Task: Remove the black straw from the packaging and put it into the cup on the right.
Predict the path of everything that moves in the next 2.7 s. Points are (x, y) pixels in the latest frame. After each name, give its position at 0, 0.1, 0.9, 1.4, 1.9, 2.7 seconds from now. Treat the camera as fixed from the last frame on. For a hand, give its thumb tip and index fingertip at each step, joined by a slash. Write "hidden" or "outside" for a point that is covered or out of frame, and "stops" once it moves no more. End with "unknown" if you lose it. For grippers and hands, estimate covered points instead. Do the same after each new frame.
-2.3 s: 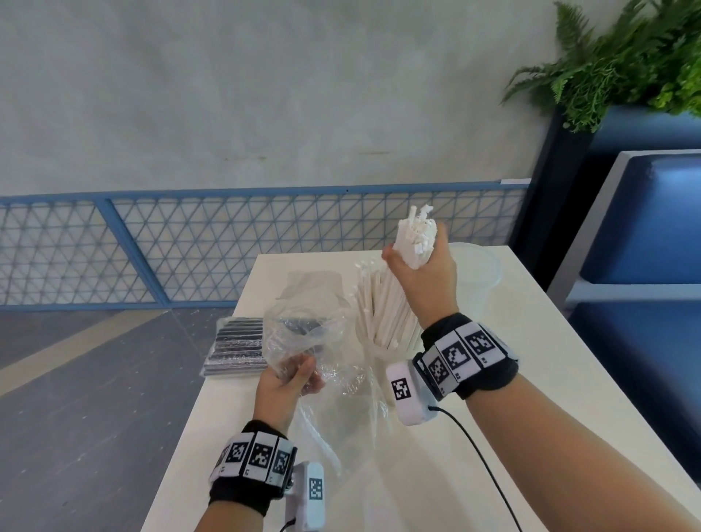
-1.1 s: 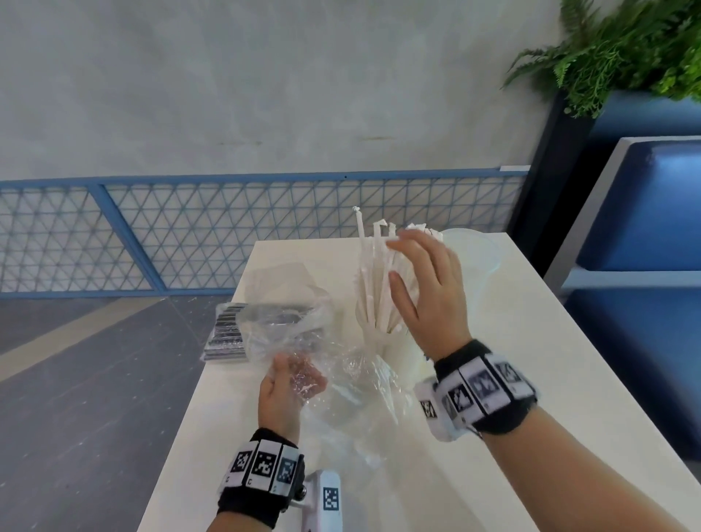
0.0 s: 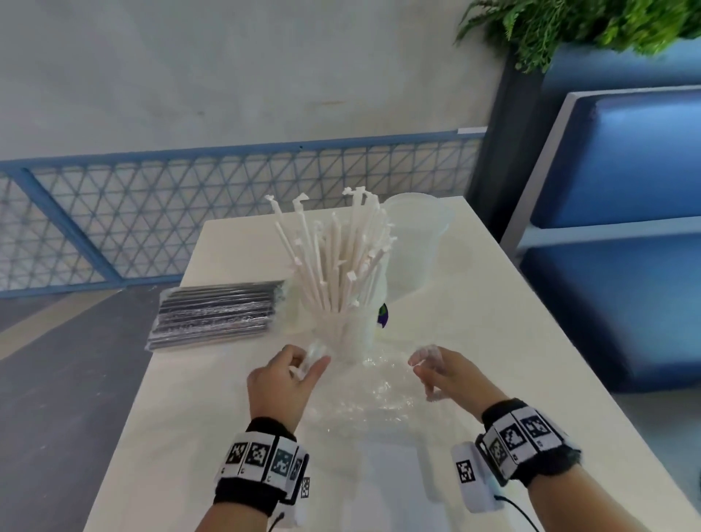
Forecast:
empty clear plastic bag: (370, 393) (395, 391) (497, 400) (502, 392) (499, 389) (455, 375)
left hand: (327, 358)/(307, 362) (336, 354)/(320, 376) (456, 377)/(437, 336) (487, 446)/(466, 371) (470, 434)/(433, 351) (329, 319)/(332, 278)
right hand: (414, 369)/(410, 369) (433, 369)/(430, 369) (488, 402)/(493, 354) (489, 429)/(481, 366) (511, 414)/(513, 345) (334, 313)/(360, 230)

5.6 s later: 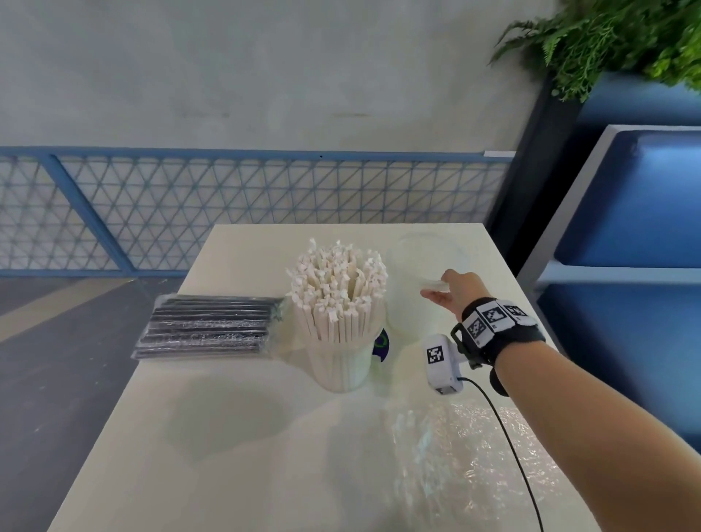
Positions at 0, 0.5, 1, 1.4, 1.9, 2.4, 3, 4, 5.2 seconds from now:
plastic pack of black straws: (210, 326) (210, 326) (210, 326) (216, 325) (215, 333) (207, 342) (326, 379) (362, 402) (339, 421)

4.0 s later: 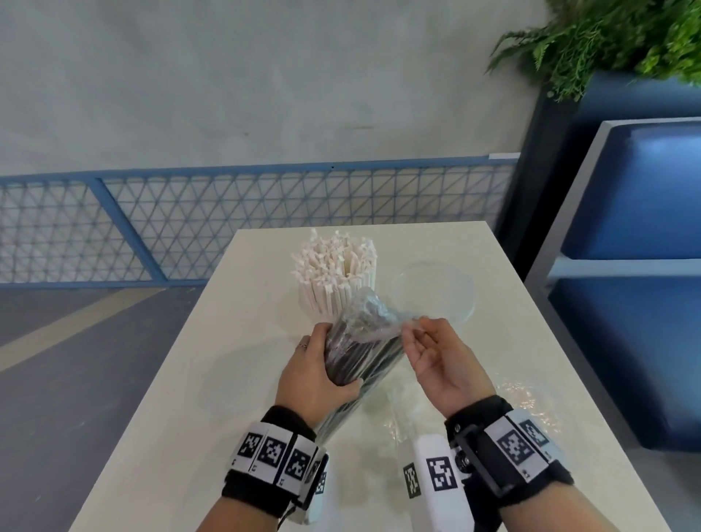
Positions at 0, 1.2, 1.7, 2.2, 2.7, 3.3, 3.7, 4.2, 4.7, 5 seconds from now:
plastic pack of black straws: (357, 360) (338, 373) (340, 373) (346, 373) (336, 373) (338, 367) (345, 361) stops
bunch of black wrapped straws: hidden hidden hidden (361, 306) (351, 305) (370, 282) (396, 259) (399, 250) (412, 218) (392, 234)
left hand: (362, 380)/(340, 334) (352, 399)/(328, 342) (360, 394)/(340, 344) (353, 395)/(333, 352) (353, 379)/(327, 315) (350, 342)/(329, 303) (359, 334)/(332, 296) (360, 329)/(335, 291) (355, 332)/(336, 295) (358, 328)/(333, 288)
right hand: (420, 315)/(423, 316) (347, 340)/(327, 314) (371, 326)/(357, 330) (386, 255)/(385, 245) (331, 307)/(348, 297) (346, 279)/(369, 260) (372, 257)/(388, 250) (357, 273)/(375, 262) (372, 239)/(380, 229) (352, 265)/(362, 247)

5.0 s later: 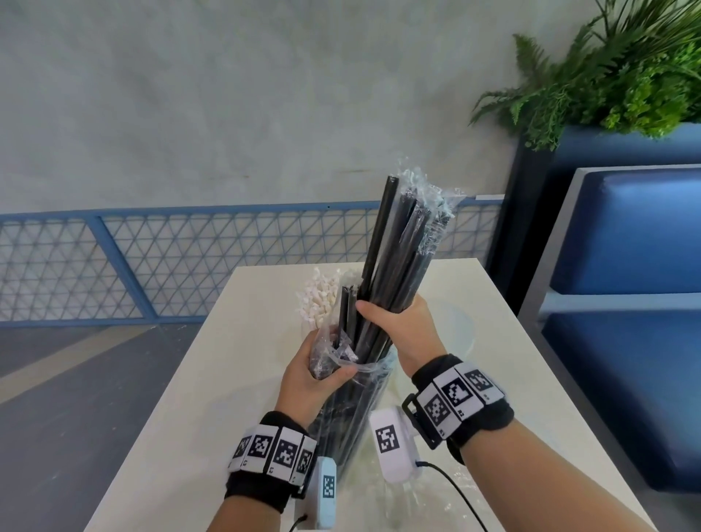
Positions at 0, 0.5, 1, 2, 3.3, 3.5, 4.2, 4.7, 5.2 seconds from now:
plastic pack of black straws: (348, 397) (347, 398) (350, 394) (351, 386) (338, 387) (328, 386) (312, 392) (299, 387) (286, 390)
bunch of black wrapped straws: (396, 274) (439, 246) (513, 249) (454, 296) (433, 328) stops
left hand: (363, 365)/(336, 325) (353, 366)/(338, 332) (348, 353)/(323, 322) (349, 356)/(336, 328) (334, 349)/(323, 327) (327, 355)/(317, 330) (335, 401)/(309, 346) (319, 392)/(285, 348) (302, 395)/(281, 344)
right hand: (357, 302)/(365, 285) (394, 262)/(403, 258) (478, 239)/(479, 244) (429, 292)/(447, 285) (403, 490)/(401, 431) (404, 478)/(401, 424) (326, 370)/(341, 327) (319, 368)/(323, 317) (316, 368)/(301, 329)

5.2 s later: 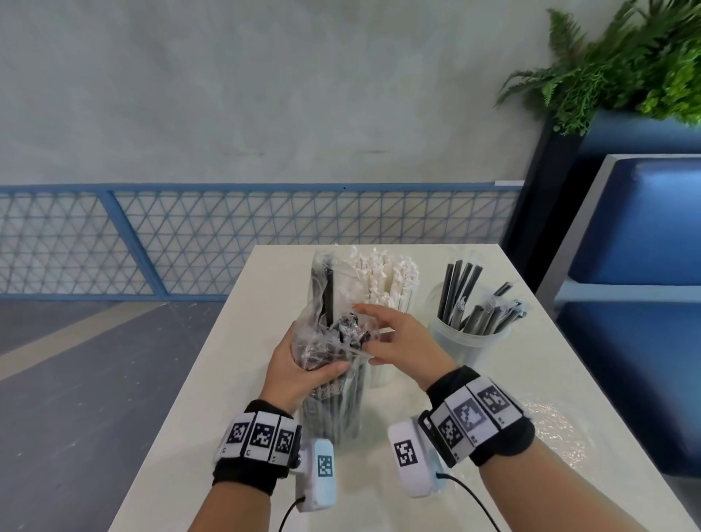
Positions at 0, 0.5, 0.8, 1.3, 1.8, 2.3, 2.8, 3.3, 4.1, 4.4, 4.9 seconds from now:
plastic pack of black straws: (333, 365) (329, 365) (335, 366) (343, 366) (341, 369) (343, 371) (341, 373) (347, 366) (355, 365) (350, 359) (365, 359)
bunch of black wrapped straws: hidden hidden hidden hidden hidden (371, 345) (385, 334) (410, 302) (516, 266) (534, 275) (546, 265)
left hand: (348, 370)/(327, 320) (338, 375)/(327, 333) (344, 374)/(336, 340) (346, 377)/(338, 342) (357, 380)/(336, 334) (359, 381)/(338, 329) (362, 373)/(341, 328) (363, 361)/(345, 325) (371, 361)/(352, 330) (362, 352)/(342, 326) (373, 353)/(355, 323)
right hand: (363, 345)/(347, 306) (350, 347)/(338, 308) (355, 352)/(348, 305) (357, 353)/(357, 310) (352, 358)/(355, 316) (339, 360)/(349, 327) (360, 313)/(379, 298) (372, 309)/(392, 289) (467, 239)/(480, 237) (500, 246)/(511, 247) (493, 252)/(524, 242)

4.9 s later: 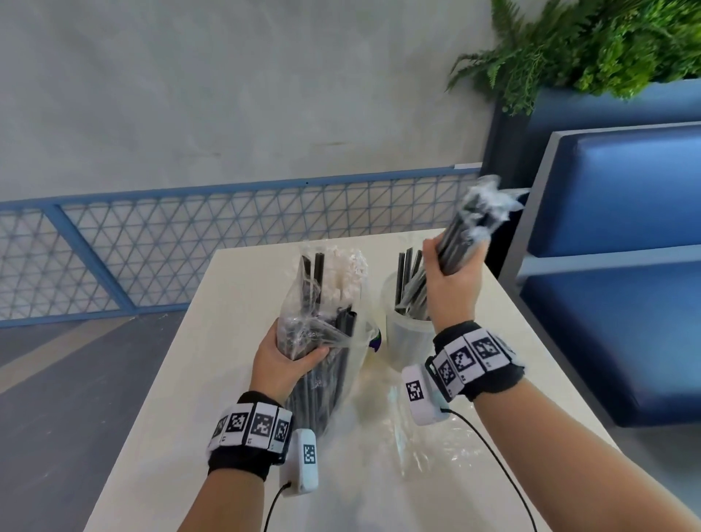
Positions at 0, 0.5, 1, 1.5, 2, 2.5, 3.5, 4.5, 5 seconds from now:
plastic pack of black straws: (319, 356) (326, 358) (322, 359) (320, 369) (323, 375) (328, 377) (313, 373) (321, 365) (321, 361)
bunch of black wrapped straws: (451, 252) (419, 284) stops
bunch of black wrapped straws: hidden hidden hidden (344, 333) (346, 334) (352, 324) (372, 289) (407, 268) (484, 202)
left hand: (326, 349)/(307, 322) (330, 353)/(312, 327) (329, 352)/(311, 323) (331, 368)/(326, 343) (334, 360)/(319, 335) (331, 365)/(322, 338) (320, 351)/(315, 340) (331, 344)/(321, 333) (324, 338)/(312, 334)
right hand: (430, 239)/(458, 227) (413, 264)/(409, 249) (357, 306)/(356, 294) (317, 349)/(322, 318) (324, 338)/(331, 294) (320, 325)/(337, 250) (359, 268)/(361, 263) (392, 243)/(399, 240) (468, 173)/(481, 169)

